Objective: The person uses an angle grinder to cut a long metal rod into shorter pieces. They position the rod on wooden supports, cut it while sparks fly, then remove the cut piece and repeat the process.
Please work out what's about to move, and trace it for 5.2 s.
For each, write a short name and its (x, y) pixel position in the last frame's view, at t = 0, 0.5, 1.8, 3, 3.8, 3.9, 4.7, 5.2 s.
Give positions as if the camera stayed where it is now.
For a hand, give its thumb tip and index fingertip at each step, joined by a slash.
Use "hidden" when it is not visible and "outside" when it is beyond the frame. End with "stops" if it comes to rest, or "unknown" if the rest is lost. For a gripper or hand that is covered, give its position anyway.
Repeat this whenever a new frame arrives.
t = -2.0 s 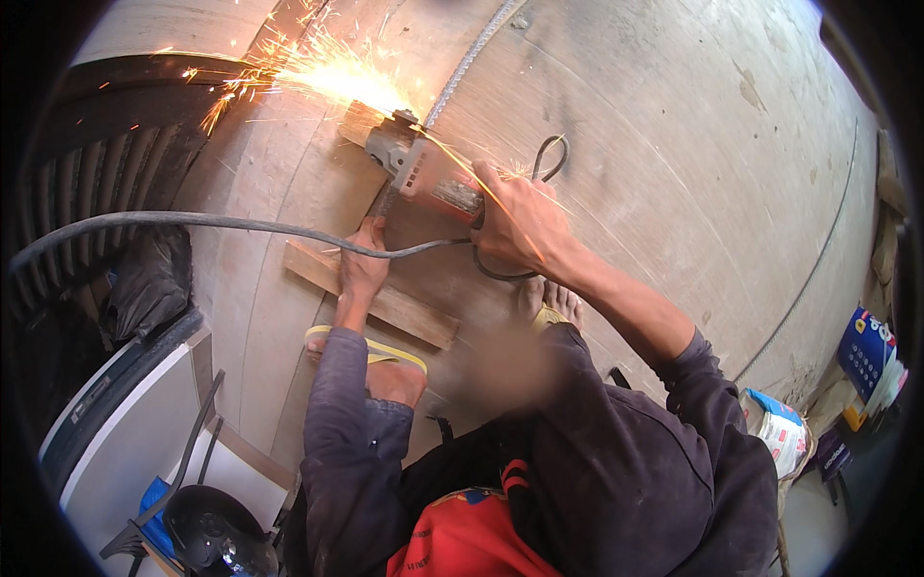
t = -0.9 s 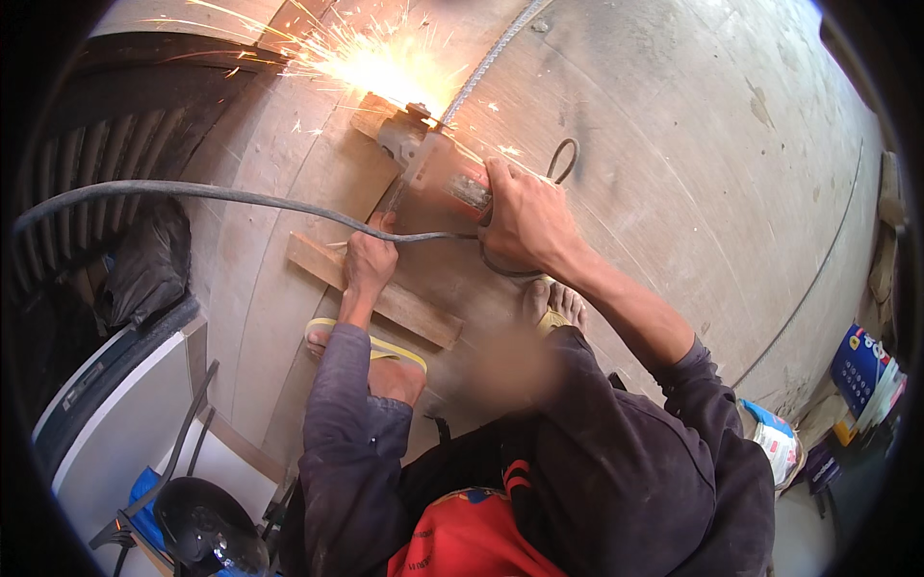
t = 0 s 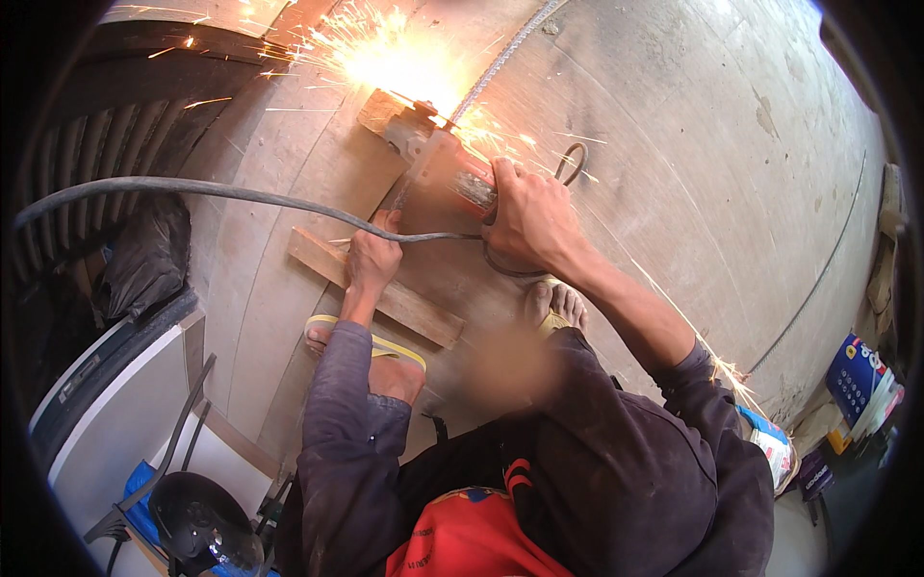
red angle grinder: (452, 172) (449, 184) (454, 173) (520, 162) (621, 163) (620, 163) (381, 166) (273, 157)
long ribbed steel rod: (401, 190) (397, 192) (395, 187) (385, 218) (406, 183) stops
left hand: (396, 215)/(391, 220) (395, 214)/(385, 219) (390, 210)/(380, 217) (461, 197)/(441, 175) (630, 293)/(591, 199) (625, 290)/(584, 200) (430, 264)/(399, 205) (289, 215)/(253, 187)
right hand: (503, 207)/(508, 183) (499, 223)/(497, 173) (504, 217)/(505, 174) (530, 244)/(531, 174) (691, 162)/(605, 154) (686, 163)/(603, 152) (457, 164)/(415, 180) (543, 258)/(534, 249)

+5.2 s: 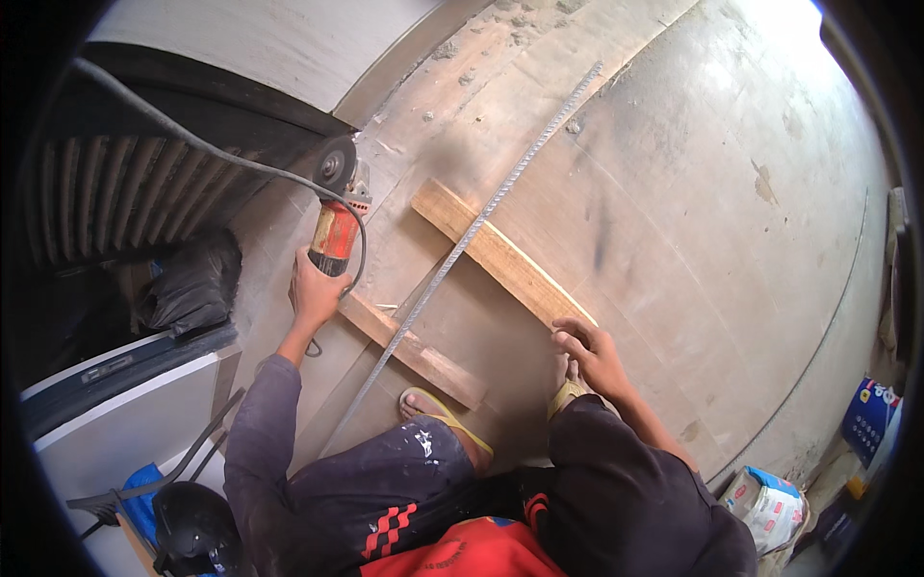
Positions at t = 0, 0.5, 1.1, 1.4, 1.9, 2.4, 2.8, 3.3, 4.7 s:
red angle grinder: (336, 224) (363, 192) (367, 197) (367, 196) (358, 203) stops
long ribbed steel rod: (449, 260) (449, 260) (449, 260) (449, 260) (436, 278) (461, 266) (464, 270) (464, 263) (450, 260)
left hand: (345, 276)/(315, 246) (360, 239)/(336, 208) (369, 237)/(344, 206) (367, 238)/(340, 209) (426, 300)/(407, 280) (450, 287)/(439, 301) (452, 292)/(441, 307) (453, 283)/(442, 299) (452, 278)/(446, 302)
right hand: (561, 333)/(555, 325) (562, 333)/(561, 325) (554, 328)/(555, 321) (556, 328)/(556, 319) (593, 258)/(593, 251) (569, 85)/(597, 99) (578, 90)/(622, 97) (599, 80)/(595, 92) (612, 50)/(605, 58)

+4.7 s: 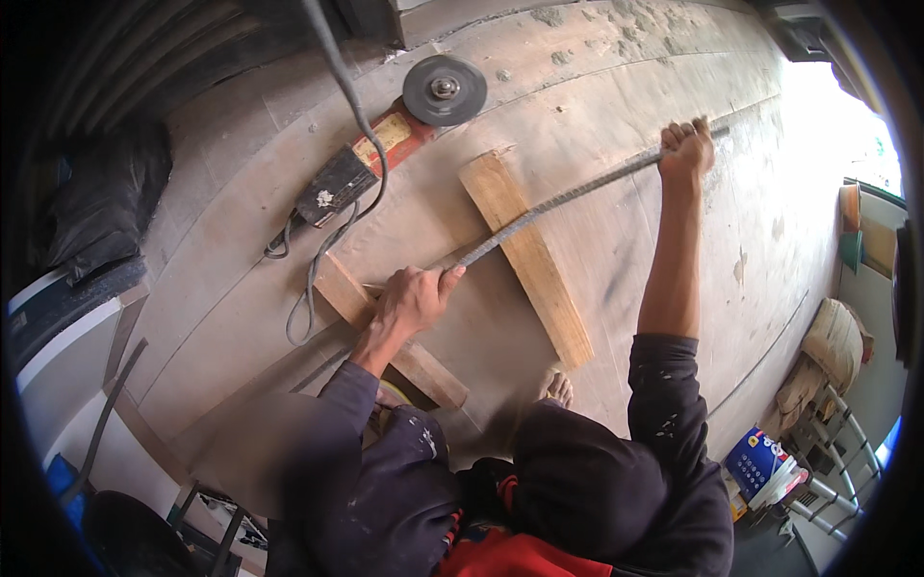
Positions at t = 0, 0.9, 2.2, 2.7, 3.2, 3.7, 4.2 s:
long ribbed steel rod: (475, 254) (470, 253) (477, 300) stops
short steel rod piece: hidden hidden (635, 283) (643, 395) (626, 381) (649, 419) (502, 506)
right hand: (699, 117)/(690, 119) (661, 94)/(654, 104) (685, 325)/(665, 312) (675, 436)/(661, 422) (689, 362)/(660, 358) (654, 419)/(645, 403) (517, 505)/(508, 500)

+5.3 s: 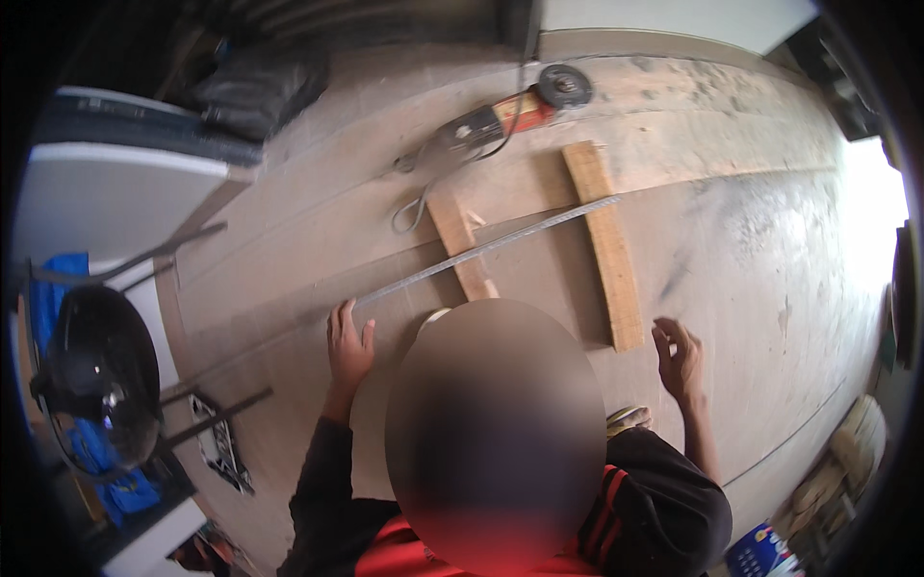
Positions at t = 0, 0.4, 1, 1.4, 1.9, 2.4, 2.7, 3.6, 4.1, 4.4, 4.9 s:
long ribbed steel rod: (401, 283) (384, 297) (464, 270) (479, 262) (477, 261) (478, 258) (471, 260) (504, 244) (504, 244) (504, 244) (468, 253)
left hand: (370, 323)/(353, 301) (330, 320)/(325, 316) (402, 293)/(394, 293) (396, 290)/(378, 300) (417, 282)/(392, 296) (416, 277)/(403, 280) (395, 288)/(385, 285) (401, 225)/(393, 207) (482, 106)/(474, 107) (411, 214)/(400, 194) (376, 298)/(375, 289)
right hand: (659, 334)/(659, 325) (564, 256)/(549, 229) (641, 228)/(639, 200) (609, 287)/(643, 254) (607, 285)/(634, 248) (601, 281)/(632, 250) (606, 288)/(636, 261) (661, 342)/(677, 332) (634, 367)/(647, 351) (567, 262)/(558, 237) (560, 230)/(548, 217)

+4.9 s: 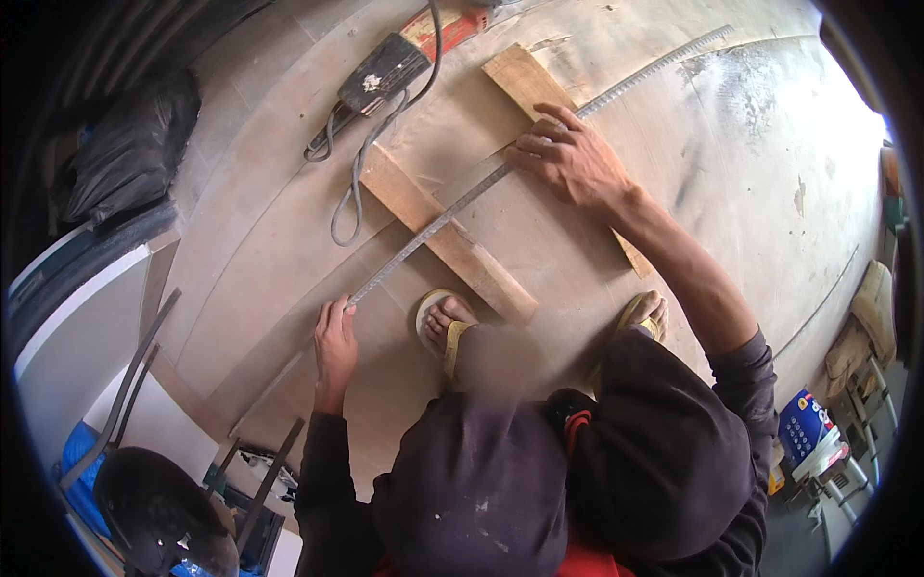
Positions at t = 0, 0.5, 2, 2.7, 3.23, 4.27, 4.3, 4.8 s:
red angle grinder: (414, 46) (414, 46) (147, 167) (742, 232) (734, 240) (732, 239) (732, 241) (749, 248)
long ribbed steel rod: (426, 234) (446, 211) (465, 191) stops
left hand: (350, 309)/(346, 298) (355, 299)/(349, 287) (201, 202)/(196, 164) (700, 350)/(711, 238) (693, 344)/(694, 276) (691, 348)/(692, 303) (691, 347)/(691, 303) (704, 344)/(688, 267)
right hand: (526, 166)/(507, 152) (558, 212)/(546, 188) (645, 279)/(641, 253) (772, 255)/(715, 197) (772, 252)/(716, 192) (764, 248)/(704, 200) (764, 249)/(705, 201) (779, 257)/(743, 212)

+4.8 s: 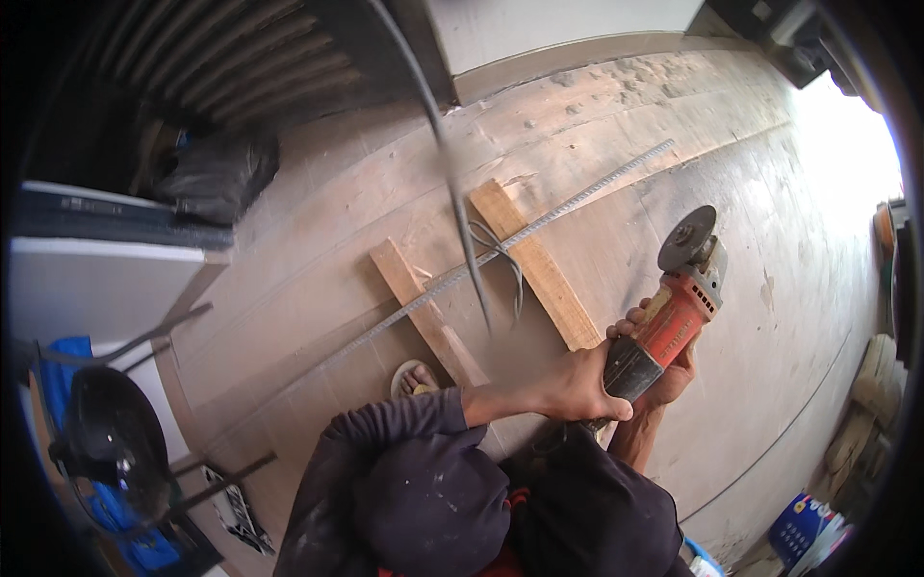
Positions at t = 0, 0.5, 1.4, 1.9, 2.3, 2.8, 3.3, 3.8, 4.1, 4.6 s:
red angle grinder: (666, 323) (647, 312) (638, 304) (641, 303) (630, 301) (791, 322) (784, 325) (668, 270) (662, 285) (679, 266)
long ribbed steel rod: (432, 291) (432, 291) (432, 291) (432, 291) (432, 291) (432, 291) (467, 269) (460, 276) (424, 297) (424, 297)
left hand: (622, 410)/(616, 350) (612, 410)/(620, 378) (595, 402)/(607, 357) (603, 392)/(607, 349) (602, 391)/(608, 342) (524, 474)/(581, 427) (474, 272)/(467, 265) (477, 276)/(466, 265) (557, 335)/(574, 288) (551, 400)/(570, 398)
right hand: (698, 327)/(655, 292) (687, 306)/(636, 283) (684, 305)/(631, 267) (683, 302)/(631, 275) (647, 350)/(587, 295) (760, 433)/(770, 267) (741, 370)/(757, 303) (647, 320)/(662, 268) (643, 338)/(656, 294) (645, 320)/(670, 275)

